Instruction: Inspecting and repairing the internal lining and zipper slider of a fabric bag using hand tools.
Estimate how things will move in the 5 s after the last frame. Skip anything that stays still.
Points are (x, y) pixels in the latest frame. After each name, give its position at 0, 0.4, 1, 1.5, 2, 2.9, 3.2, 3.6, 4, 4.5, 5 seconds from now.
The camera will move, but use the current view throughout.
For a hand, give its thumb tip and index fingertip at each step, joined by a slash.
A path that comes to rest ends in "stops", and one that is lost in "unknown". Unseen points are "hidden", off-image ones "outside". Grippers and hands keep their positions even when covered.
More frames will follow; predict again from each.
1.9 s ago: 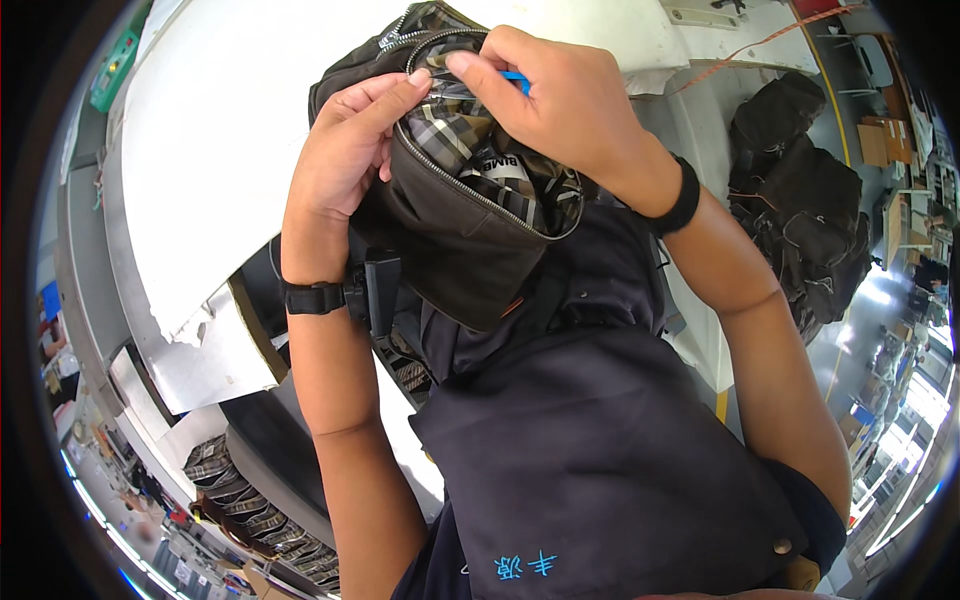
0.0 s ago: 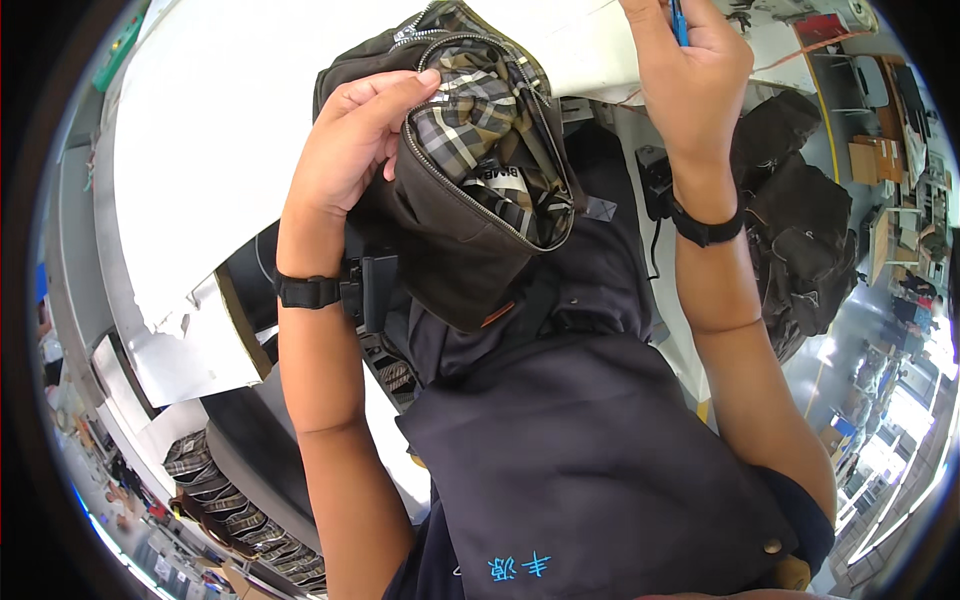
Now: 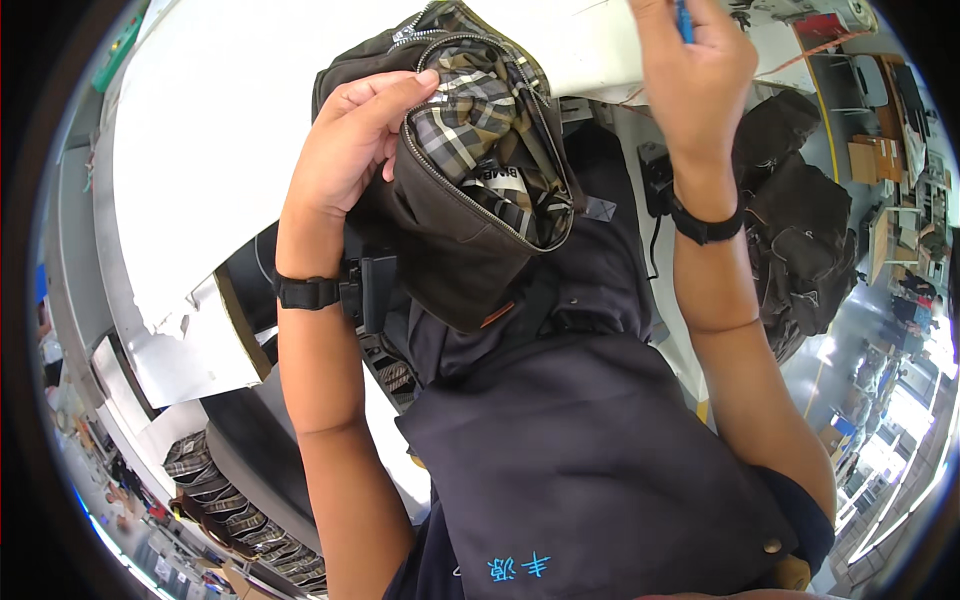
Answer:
blue thread snips: (682, 18) (623, 46) (632, 46) (561, 102) (545, 89) (607, 12) stops
right hand: outside (564, 19)/(562, 7) (588, 38)/(597, 26) (503, 101)/(535, 108) (488, 97)/(535, 106) (567, 5)/(594, 17) (541, 24)/(545, 9) (489, 96)/(484, 81) (519, 118)/(517, 105) (470, 96)/(483, 103) outside

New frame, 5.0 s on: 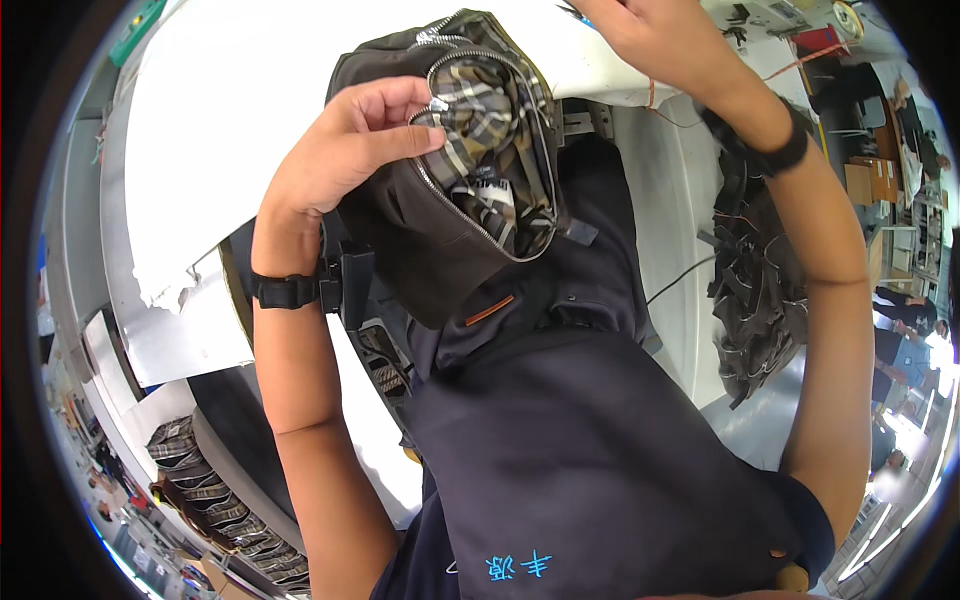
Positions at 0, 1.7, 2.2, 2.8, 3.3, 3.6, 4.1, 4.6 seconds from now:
dark olive zippered bag with plaid lining: (446, 177) (438, 157) (451, 158) (456, 159) (446, 159) (458, 158) stops
left hand: (435, 133)/(445, 106) (439, 184)/(424, 181) (454, 184)/(440, 185) (473, 192)/(460, 189) (468, 181)/(449, 188) (476, 184)/(464, 186) (474, 166)/(487, 134) (484, 165)/(493, 138)
right hand: outside (498, 205)/(501, 186) (567, 157)/(580, 144) (533, 168)/(541, 177) (471, 141)/(481, 160) (555, 157)/(582, 164) (530, 123)/(531, 133) (532, 116)/(554, 136)

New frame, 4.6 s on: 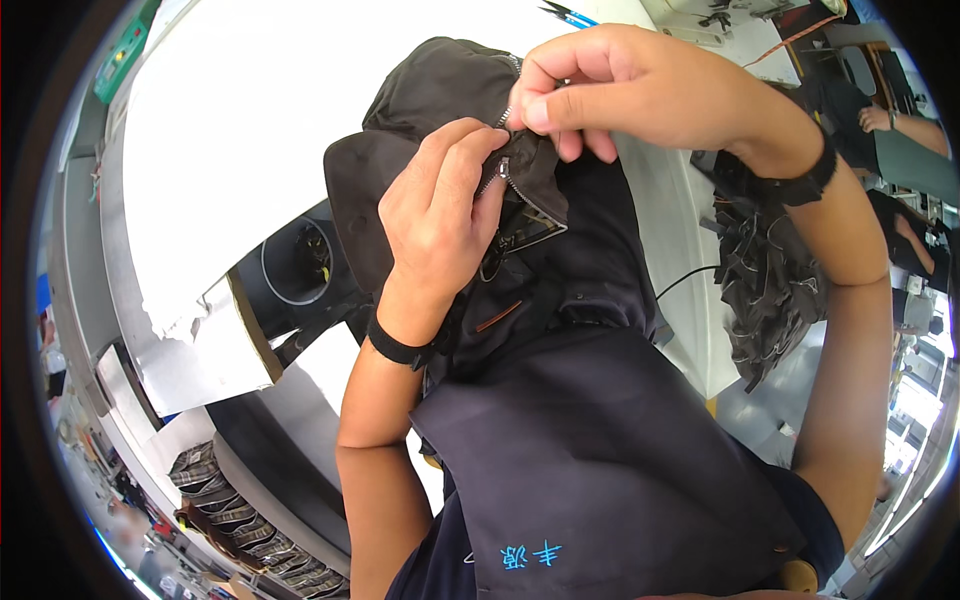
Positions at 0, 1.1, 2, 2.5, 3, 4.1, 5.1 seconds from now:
dark olive zippered bag with plaid lining: (462, 157) (478, 149) (466, 228) (459, 218) (472, 224) (469, 219) (434, 157)
left hand: (489, 167)/(498, 140) (446, 125)/(455, 78) (438, 163)/(438, 152) (429, 139)/(443, 138) (437, 139)/(453, 143) (455, 183)/(455, 184) (473, 208)/(446, 166)
right hand: (535, 116)/(558, 134) (524, 154)/(523, 81) (444, 95)/(432, 96) (497, 140)/(503, 128) (492, 173)/(503, 148) (487, 180)/(492, 159) (441, 118)/(412, 133)

